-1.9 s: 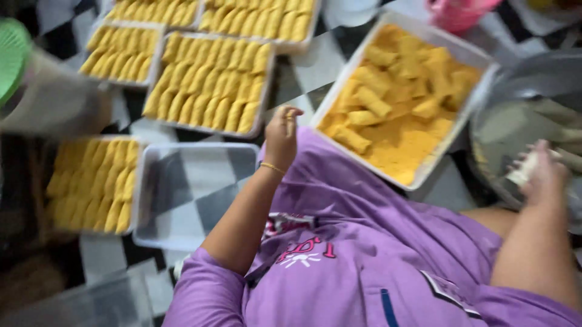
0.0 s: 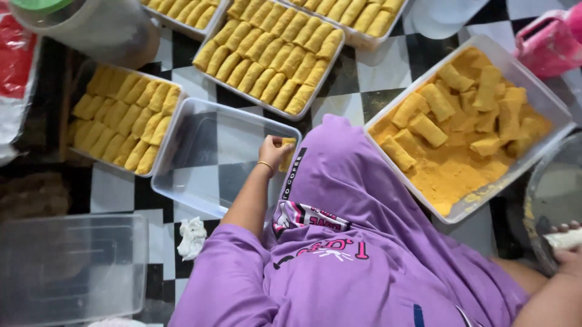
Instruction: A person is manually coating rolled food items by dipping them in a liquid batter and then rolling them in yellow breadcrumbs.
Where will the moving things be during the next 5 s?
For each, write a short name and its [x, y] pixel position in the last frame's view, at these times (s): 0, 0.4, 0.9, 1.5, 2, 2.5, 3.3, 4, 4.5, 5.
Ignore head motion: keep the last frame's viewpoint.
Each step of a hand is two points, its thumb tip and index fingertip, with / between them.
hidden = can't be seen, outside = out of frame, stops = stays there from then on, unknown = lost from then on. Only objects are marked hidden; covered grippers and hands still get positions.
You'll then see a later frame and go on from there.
pale uncoated roll: [564, 240] outside outside [578, 254] [574, 249] [571, 245] [570, 244] [566, 245] outside outside
yellow breaded roll: [287, 154] [300, 149] stops
yellow breaded roll: [428, 130] [428, 130] [428, 130] [453, 147] [453, 141] [296, 117] [286, 144] stops
yellow breaded roll: [408, 110] [408, 110] [408, 110] [418, 121] [426, 119] [286, 96] [267, 127] [273, 137] [287, 139] [287, 139]
yellow breaded roll: [397, 153] [397, 153] [397, 153] [397, 153] [397, 153] [397, 153] [397, 153] [397, 153] [406, 157] [416, 161]
yellow breaded roll: [411, 144] [411, 144] [411, 144] [411, 144] [411, 144] [411, 144] [411, 144] [411, 144] [411, 144] [419, 159]
left hand: [291, 147]/[282, 143] [318, 112]/[310, 108] [434, 124]/[411, 111] [444, 148]/[453, 134] [437, 148]/[453, 134] [296, 102]/[293, 98] [272, 135]/[263, 126] [274, 140]/[286, 148] [435, 150]/[444, 150] [429, 159]/[420, 147]
right hand: [556, 257]/[578, 220] outside outside outside outside outside outside outside/[581, 227] outside outside

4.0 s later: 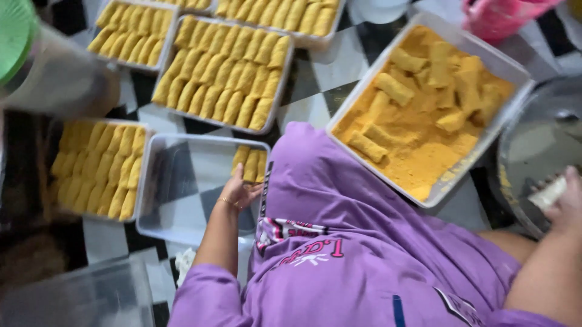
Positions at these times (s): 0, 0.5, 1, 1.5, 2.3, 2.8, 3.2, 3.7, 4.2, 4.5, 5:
pale uncoated roll: [549, 193] [564, 203] [565, 202] [563, 199] [551, 196] [557, 194] [555, 198] [561, 195] [557, 201] [548, 193] [553, 196]
yellow breaded roll: [367, 147] [371, 150] [375, 154] [379, 158] [398, 114] [229, 147] [229, 167] [237, 161] stops
yellow breaded roll: [380, 137] [380, 137] [386, 149] [387, 155] [402, 104] [228, 133] [227, 152] [224, 157] [223, 156] hidden hidden
left hand: [241, 164]/[256, 168] [389, 141]/[398, 137] [392, 147]/[381, 136] [383, 160]/[369, 151] [397, 116]/[391, 101] [241, 143]/[231, 136] [234, 160]/[229, 154] [220, 156]/[221, 154] [223, 149]/[199, 151] [397, 75]/[400, 62] [480, 66]/[431, 76]
right hand: [573, 166]/[558, 172] outside/[576, 185] outside/[579, 183] outside/[572, 181] [571, 170]/[561, 174] [565, 169]/[563, 167] [569, 166]/[562, 173] outside/[568, 171] [574, 179]/[563, 185] [562, 173]/[550, 179] [567, 170]/[555, 180]

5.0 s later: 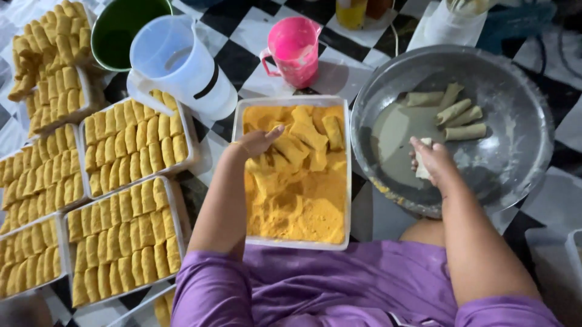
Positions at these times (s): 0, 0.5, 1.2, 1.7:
left hand: [283, 127]/[272, 144] [291, 140]/[273, 136] [296, 169]/[284, 170] [305, 194]/[295, 196]

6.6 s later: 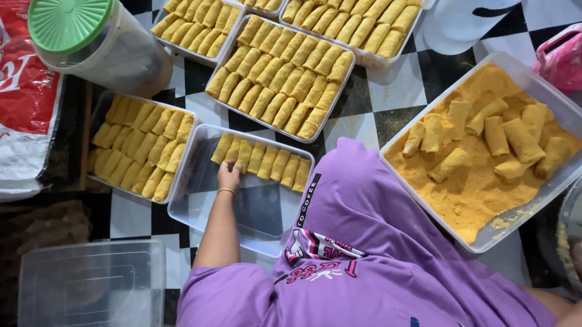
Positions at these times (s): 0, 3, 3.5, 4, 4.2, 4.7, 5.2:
left hand: [241, 164]/[236, 161] [227, 157]/[217, 168] [235, 151]/[237, 166] [250, 170]/[270, 180] [271, 180]/[288, 191] [377, 159]/[371, 152] [461, 138]/[451, 121]

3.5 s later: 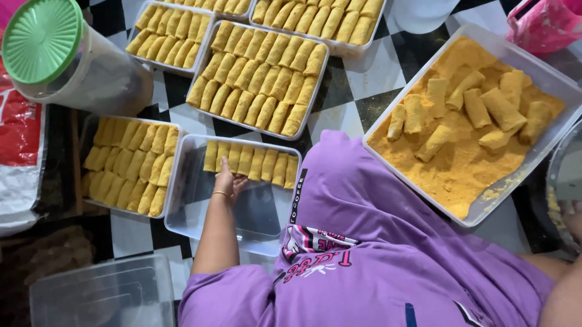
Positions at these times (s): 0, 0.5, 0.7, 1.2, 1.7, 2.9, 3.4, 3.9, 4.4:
yellow breaded roll: [436, 97] [436, 97] [436, 97] [436, 97] [439, 101] [197, 142] [195, 146] [198, 149] hidden
left hand: [221, 152]/[227, 167] [238, 169]/[260, 177] [259, 177]/[280, 186] [358, 143]/[352, 137] [443, 112]/[432, 96] [201, 147]/[185, 140] [200, 147]/[191, 148] [193, 156]/[203, 158] [343, 152]/[347, 139]

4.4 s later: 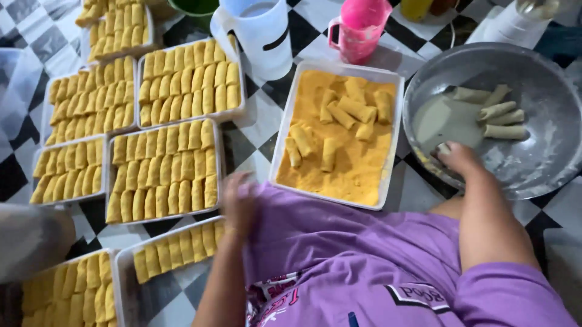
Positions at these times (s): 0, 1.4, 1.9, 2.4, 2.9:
partly breaded yellow roll: [293, 153] [289, 148] [284, 152] [295, 147] [293, 132]
left hand: [252, 186]/[250, 175] [291, 148]/[295, 155] [287, 151]/[282, 151] [303, 153]/[300, 143] [307, 129]/[294, 137]

